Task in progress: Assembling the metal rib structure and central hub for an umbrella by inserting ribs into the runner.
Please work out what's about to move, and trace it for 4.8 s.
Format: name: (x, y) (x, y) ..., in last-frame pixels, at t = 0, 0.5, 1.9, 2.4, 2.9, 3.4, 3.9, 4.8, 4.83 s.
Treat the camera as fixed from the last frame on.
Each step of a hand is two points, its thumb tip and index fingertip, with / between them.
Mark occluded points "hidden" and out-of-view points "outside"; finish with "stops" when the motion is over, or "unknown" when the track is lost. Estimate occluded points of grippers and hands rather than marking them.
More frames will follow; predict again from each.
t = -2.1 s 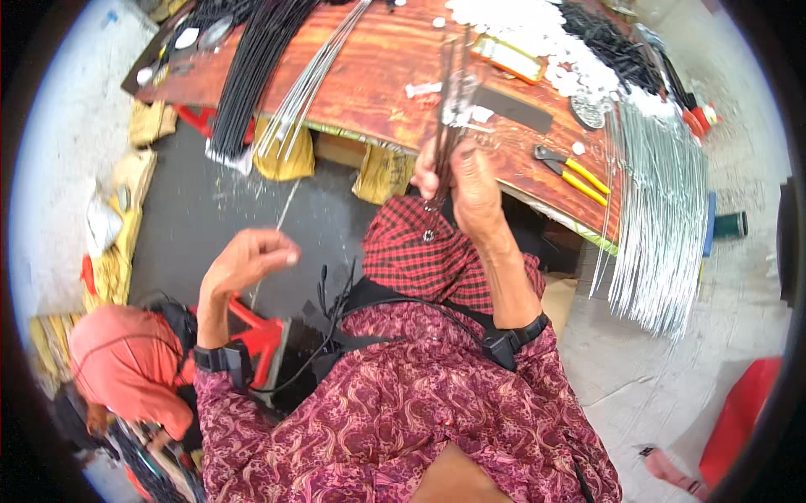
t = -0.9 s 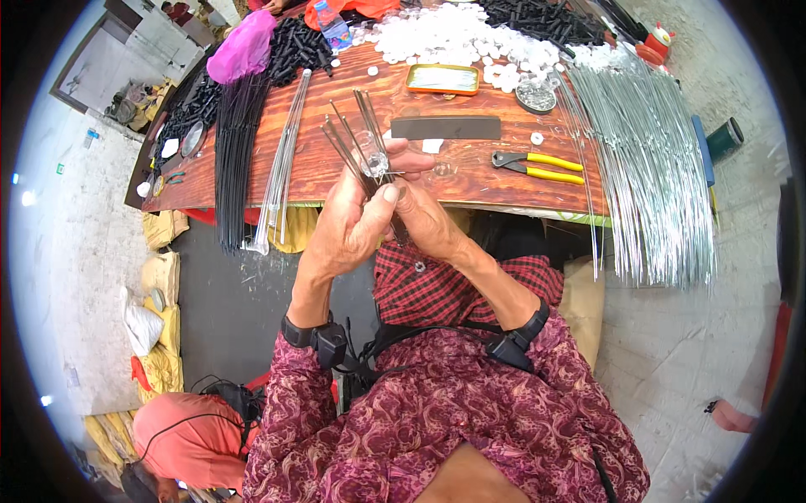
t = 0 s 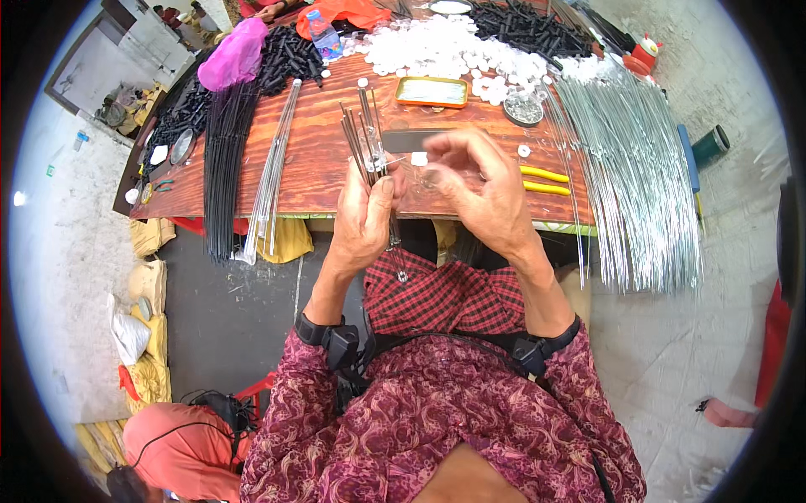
umbrella rib assembly with hub: (378, 179) (384, 181) (393, 186) (398, 185) (400, 181) (371, 185) (364, 193) (379, 191) (380, 190)
yellow-handled pliers: (539, 180) (539, 180) (467, 208) (470, 207) (475, 197) (428, 211) (429, 213) (466, 205) (467, 204)
left hand: (388, 183)/(397, 170) (394, 180)/(392, 161) (400, 189)/(408, 151) (408, 184)/(412, 147) (412, 177)/(412, 143) (373, 184)/(387, 154) (396, 201)/(386, 149) (401, 197)/(406, 167) (400, 196)/(404, 166)
right hand: (426, 175)/(435, 152) (413, 185)/(422, 185) (470, 236)/(483, 243) (475, 236)/(475, 238) (477, 229)/(499, 207) (422, 243)/(436, 228) (425, 238)/(440, 227) (477, 243)/(486, 196) (478, 238)/(489, 192)

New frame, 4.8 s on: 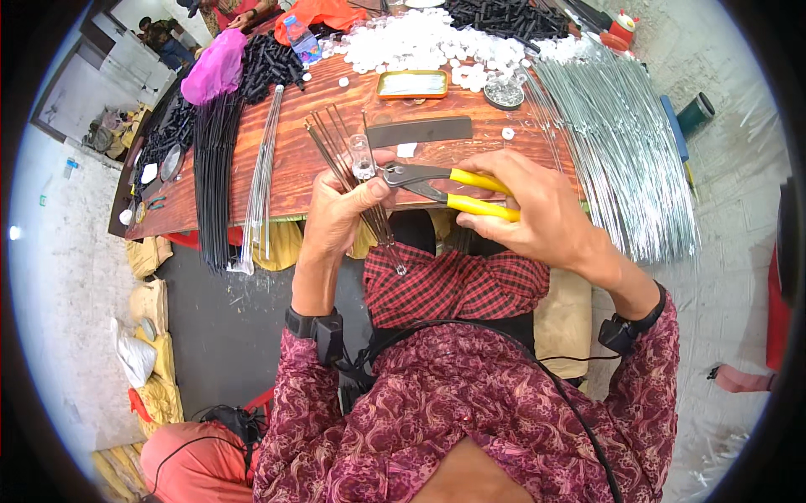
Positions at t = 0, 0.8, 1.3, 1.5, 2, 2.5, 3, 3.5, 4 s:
umbrella rib assembly with hub: (365, 184) (368, 186) (358, 188) (357, 187) (362, 188) (362, 191) (364, 185) (336, 187) (341, 178)
yellow-handled pliers: (451, 187) (450, 201) (440, 205) (434, 197) (443, 200) (444, 204) (439, 209) (485, 96) (492, 92)
left hand: (385, 187)/(388, 159) (380, 190)/(389, 159) (363, 190)/(379, 160) (365, 185)/(376, 156) (370, 185)/(387, 156) (370, 190)/(386, 159) (364, 189)/(385, 159) (343, 184)/(344, 150) (360, 192)/(355, 136)
right hand: (465, 220)/(473, 174) (469, 214)/(470, 230) (464, 198)/(467, 227) (460, 226)/(472, 209) (469, 233)/(446, 225) (477, 231)/(441, 213) (441, 224)/(436, 247) (486, 121)/(487, 120) (508, 99)/(509, 96)

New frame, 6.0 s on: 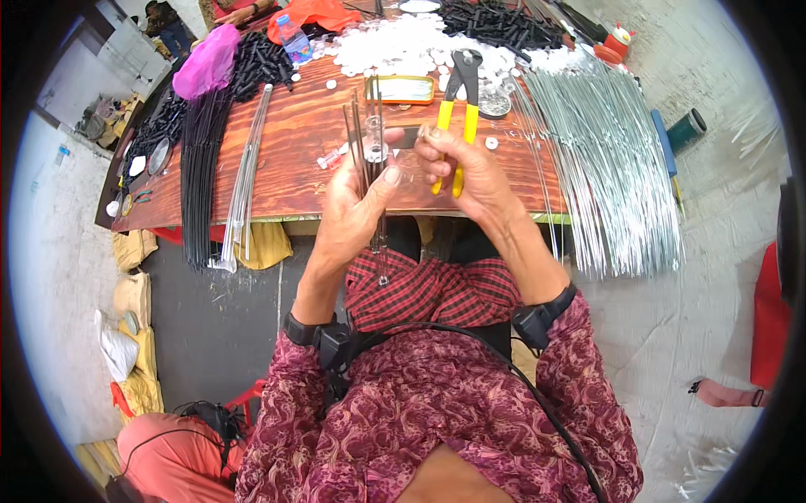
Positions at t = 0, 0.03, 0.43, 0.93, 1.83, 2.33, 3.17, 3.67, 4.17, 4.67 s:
umbrella rib assembly with hub: (377, 174) (375, 173) (361, 174) stops
yellow-handled pliers: (457, 116) (455, 118) (423, 128) stops
left hand: (395, 170)/(395, 142) (393, 167)/(392, 136) (374, 164)/(372, 127) (372, 161)/(372, 127) (374, 158)/(376, 130) (374, 161)/(376, 137) (373, 163)/(374, 138) unknown
right hand: (437, 132)/(426, 139) (429, 134)/(418, 142) (391, 140)/(377, 148) (386, 141)/(368, 138) (387, 141)/(368, 136) (386, 145)/(365, 140) (386, 149)/(365, 141) stops

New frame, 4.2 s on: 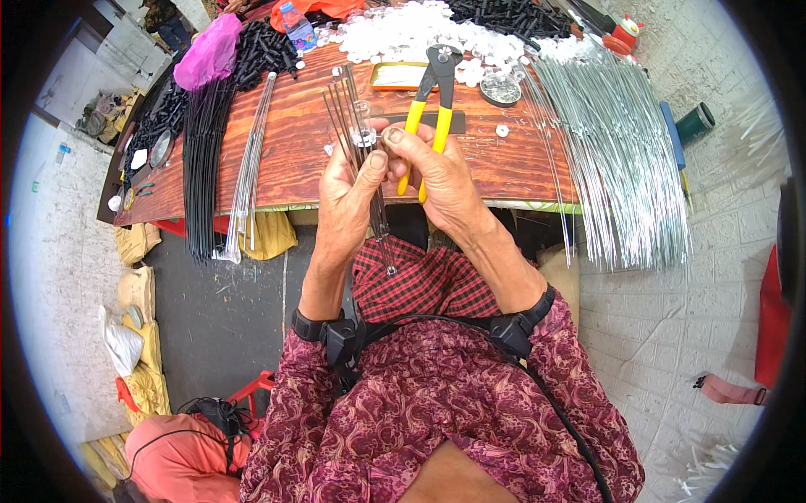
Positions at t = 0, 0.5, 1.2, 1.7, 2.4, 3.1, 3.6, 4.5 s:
yellow-handled pliers: (429, 116) (429, 116) (426, 114) (434, 142) (432, 168) (439, 161) (447, 164) (431, 151)
right hand: (394, 136)/(373, 132) (392, 138)/(372, 128) (387, 135)/(372, 132) (422, 161)/(413, 169) (441, 191)/(434, 193) (448, 181)/(454, 187) (451, 181)/(455, 193) (450, 167)/(461, 163)

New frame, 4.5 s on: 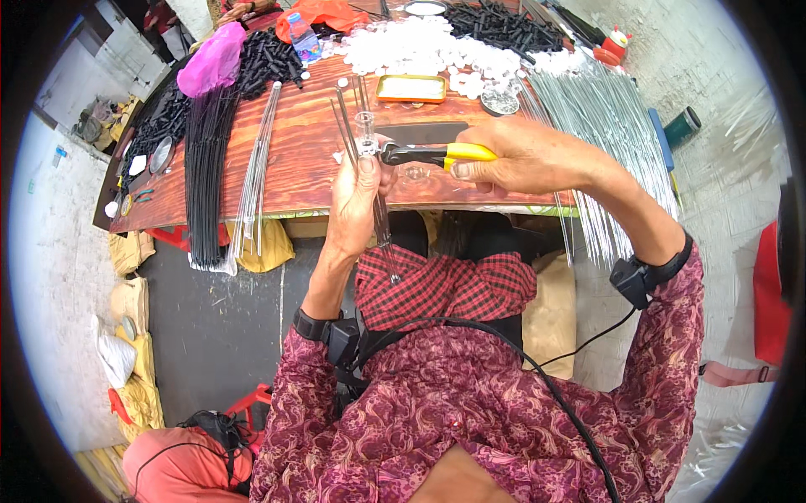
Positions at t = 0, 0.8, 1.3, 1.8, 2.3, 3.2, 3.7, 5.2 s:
umbrella rib assembly with hub: (370, 169) (381, 174) (378, 177) (368, 169) (370, 170) (361, 175) (353, 175) (339, 153)
yellow-handled pliers: (446, 155) (452, 162) (443, 170) (430, 167) (427, 173) (419, 182) (401, 192) (503, 172)
left hand: (368, 156)/(386, 143) (386, 161)/(387, 145) (378, 164)/(386, 149) (351, 149)/(388, 135) (362, 157)/(379, 139) (359, 167)/(365, 142) (352, 166)/(349, 143) (355, 164)/(361, 149)
right hand: (465, 170)/(474, 167) (482, 176)/(483, 168) (472, 182)/(470, 176) (435, 187)/(447, 199) (435, 192)/(447, 204) (431, 199)/(442, 215) (411, 208)/(427, 213) (495, 174)/(493, 182)

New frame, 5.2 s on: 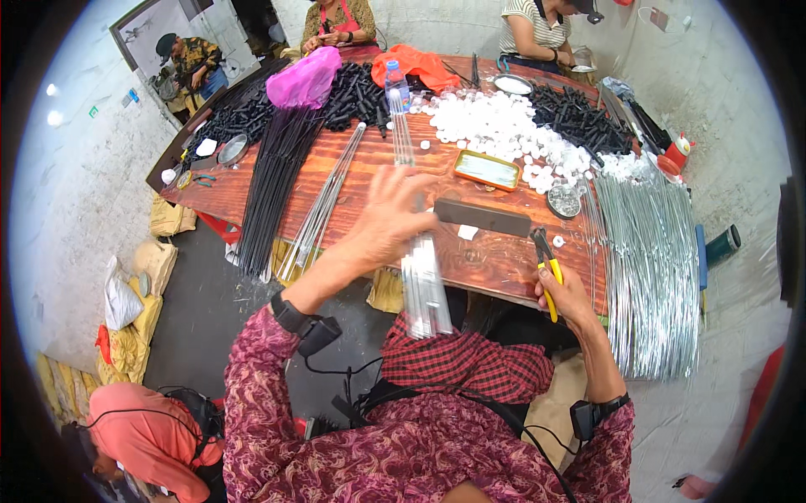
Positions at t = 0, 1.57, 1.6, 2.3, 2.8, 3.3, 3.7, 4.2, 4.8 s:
umbrella rib assembly with hub: (413, 226) (348, 206) stops
yellow-handled pliers: (549, 269) (585, 271) stops
small bunch of silver metal ribs: hidden hidden hidden (614, 278) (626, 281) (658, 241) (582, 140) (499, 145) (509, 196)
left hand: (422, 236)/(432, 225) (451, 261)/(463, 253) (453, 262)/(464, 254) (450, 268)/(458, 263) unknown
right hand: (542, 271)/(538, 278) (608, 256)/(617, 254) (609, 257)/(617, 253) (605, 253)/(614, 250) (634, 234)/(633, 238) (663, 202)/(653, 195) (579, 132)/(562, 118) (498, 172)/(486, 172) (518, 220)/(504, 212)

